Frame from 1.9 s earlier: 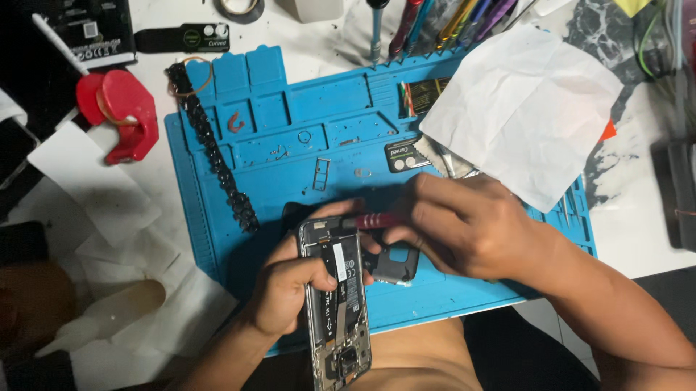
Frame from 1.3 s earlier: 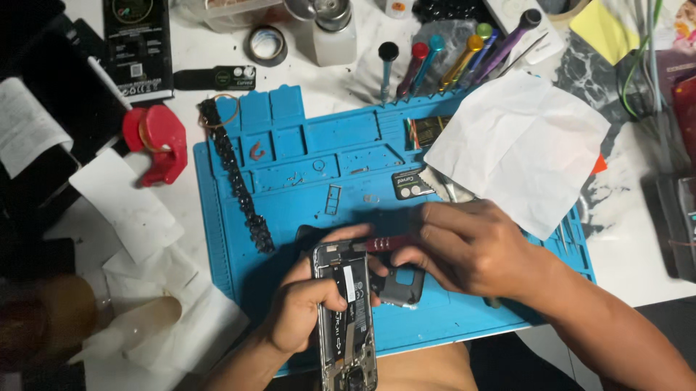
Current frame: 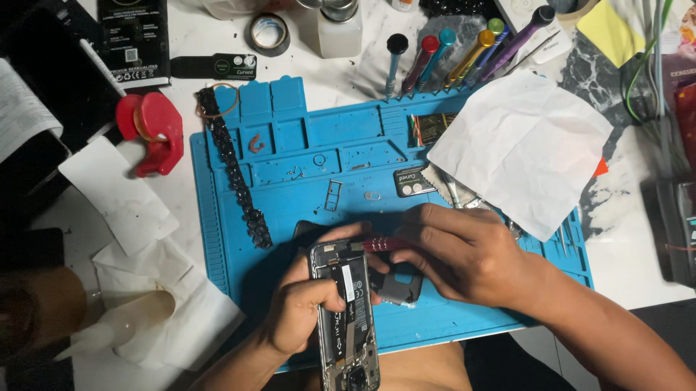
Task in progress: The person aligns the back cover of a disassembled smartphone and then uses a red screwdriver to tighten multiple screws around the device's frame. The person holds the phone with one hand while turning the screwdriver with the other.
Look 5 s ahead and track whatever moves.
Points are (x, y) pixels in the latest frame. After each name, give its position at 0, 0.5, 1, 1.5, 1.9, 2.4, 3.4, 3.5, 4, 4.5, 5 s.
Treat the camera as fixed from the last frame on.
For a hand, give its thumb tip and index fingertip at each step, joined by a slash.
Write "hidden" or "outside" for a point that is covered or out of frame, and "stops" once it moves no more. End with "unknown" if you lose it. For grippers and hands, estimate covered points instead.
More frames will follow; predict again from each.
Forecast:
opened smartphone: (345, 320) (346, 320) (346, 321) (346, 320) (343, 323) (343, 337) (346, 337) (346, 337) (346, 337) (346, 328) (344, 326)
red screwdriver: (408, 242) (409, 240) (406, 243) (406, 237) (431, 191) (457, 140) (372, 164) (370, 167) (390, 171) (419, 177) (414, 183)
left hand: (339, 302)/(368, 230) (340, 304)/(369, 230) (339, 302)/(368, 229) (341, 302)/(372, 226) (334, 303)/(371, 228) (351, 313)/(392, 258) (368, 300)/(376, 247) (367, 300)/(375, 246) (367, 299)/(384, 252) (355, 294)/(361, 208) (350, 293)/(369, 212)
right hand: (398, 254)/(403, 244) (398, 254)/(409, 241) (401, 256)/(396, 245) (406, 252)/(394, 231) (409, 208)/(437, 176) (429, 158)/(493, 82) (359, 176)/(382, 118) (354, 179)/(376, 123) (376, 187)/(396, 124) (417, 190)/(430, 135) (406, 196)/(425, 140)

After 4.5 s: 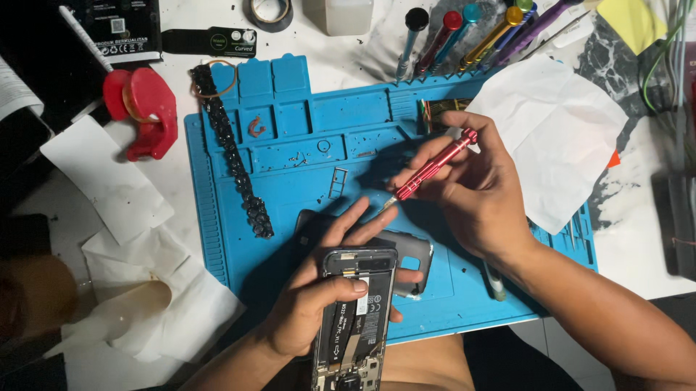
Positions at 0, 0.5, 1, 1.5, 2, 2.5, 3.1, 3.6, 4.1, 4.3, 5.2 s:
red screwdriver: (432, 167) (425, 173) (426, 170) (425, 172) (437, 177) (444, 209) (421, 223) (418, 232) (413, 239) (416, 248) (415, 248)
left hand: (363, 290)/(369, 200) (359, 290)/(377, 204) (361, 290)/(378, 204) (360, 291)/(383, 208) (358, 289)/(376, 208) (357, 273)/(378, 223) (358, 271)/(369, 233) (362, 270)/(375, 229) (363, 269)/(375, 225) (370, 271)/(383, 225) (373, 279)/(387, 228)
right hand: (429, 181)/(445, 123) (417, 187)/(439, 129) (419, 186)/(439, 128) (421, 186)/(437, 131) (420, 193)/(452, 132) (422, 232)/(474, 153) (406, 246)/(441, 179) (404, 249)/(442, 192) (409, 254)/(403, 232) (421, 259)/(419, 244) (415, 260)/(443, 247)

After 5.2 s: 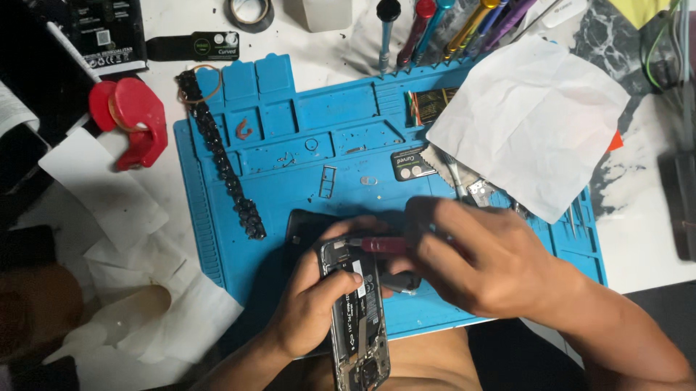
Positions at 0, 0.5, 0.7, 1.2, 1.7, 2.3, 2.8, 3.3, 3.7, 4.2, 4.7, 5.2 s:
red screwdriver: (400, 244) (402, 243) (405, 244) (405, 245) (402, 241) (401, 249) (400, 248) (412, 209) (371, 168) (351, 158) (394, 162) (364, 198)
left hand: (364, 276)/(377, 224) (359, 279)/(379, 224) (359, 280)/(377, 224) (360, 281)/(378, 225) (358, 281)/(373, 224) (358, 274)/(372, 224) (358, 278)/(377, 227) (355, 285)/(378, 226) (357, 301)/(372, 234) (352, 301)/(373, 234) (344, 297)/(346, 228) (363, 289)/(382, 236)
right hand: (400, 256)/(429, 242) (394, 261)/(417, 238) (428, 245)/(399, 230) (422, 252)/(401, 233) (419, 239)/(403, 221) (424, 259)/(405, 247) (429, 256)/(414, 252) (406, 223)/(423, 192) (358, 191)/(363, 126) (336, 176)/(352, 108) (389, 176)/(394, 115) (364, 213)/(357, 153)

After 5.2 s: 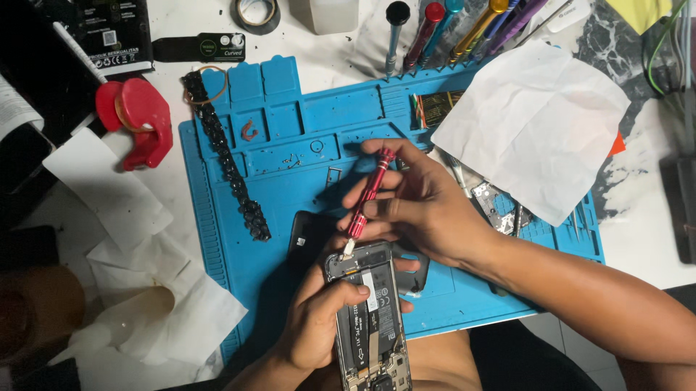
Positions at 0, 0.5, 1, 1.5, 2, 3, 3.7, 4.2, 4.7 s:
red screwdriver: (369, 199) (364, 201) (365, 201) (364, 202) (367, 201) (383, 194) (370, 202) (366, 238) (402, 253)
left hand: (367, 290)/(385, 237) (366, 293)/(379, 242) (367, 291)/(380, 237) (365, 289)/(383, 236) (364, 288)/(380, 235) (361, 288)/(364, 229) (360, 291)/(368, 252) (362, 283)/(368, 240) (374, 290)/(377, 235)
right hand: (369, 214)/(362, 154) (362, 215)/(359, 156) (364, 216)/(359, 159) (362, 218)/(357, 159) (362, 213)/(367, 158) (373, 212)/(390, 139) (361, 219)/(374, 151) (361, 260)/(364, 196) (399, 276)/(403, 235)

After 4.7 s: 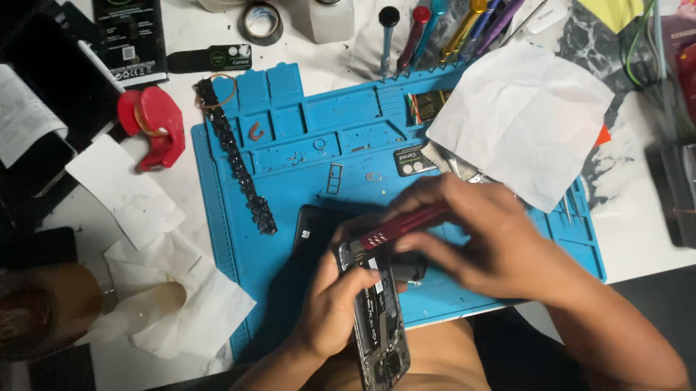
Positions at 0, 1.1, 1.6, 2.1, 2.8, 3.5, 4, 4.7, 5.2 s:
opened smartphone: (373, 311) (363, 277) (366, 278) (366, 279) (367, 280) (366, 279) (365, 280) (353, 312) (324, 324)
red screwdriver: (400, 227) (409, 197) (419, 202) (418, 201) (415, 203) (409, 204) (412, 204) (416, 215) (425, 187)
left hand: (376, 274)/(378, 223) (369, 233)/(372, 189) (369, 236)/(374, 192) (372, 237)/(374, 193) (373, 238)/(381, 197) (371, 235)/(378, 197) (374, 236)/(380, 198) (350, 289)/(373, 202) (314, 299)/(325, 220)
right hand: (398, 249)/(400, 211) (423, 209)/(427, 192) (423, 219)/(432, 190) (418, 217)/(431, 190) (424, 204)/(417, 195) (411, 209)/(416, 192) (416, 207)/(412, 190) (427, 227)/(426, 221) (429, 197)/(439, 162)

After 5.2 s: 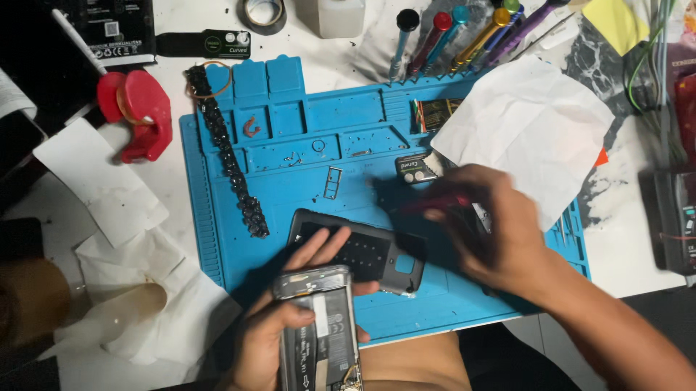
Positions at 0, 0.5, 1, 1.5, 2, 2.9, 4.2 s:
opened smartphone: (321, 342) (318, 342) (321, 340) (369, 317) (377, 313) (377, 315) (373, 310)
red screwdriver: (433, 203) (367, 149) (371, 145) (432, 181) (407, 197) (401, 204) (421, 254)
left hand: (312, 315)/(326, 230) (309, 318)/(320, 248) (311, 316)/(322, 244) (366, 287)/(386, 225) (384, 275)/(386, 218) (389, 273)/(398, 225) (380, 260)/(373, 199)
right hand: (435, 213)/(450, 179) (357, 158)/(380, 102) (360, 156)/(383, 100) (428, 185)/(443, 124) (400, 207)/(420, 138) (392, 217)/(414, 145) (444, 263)/(433, 246)

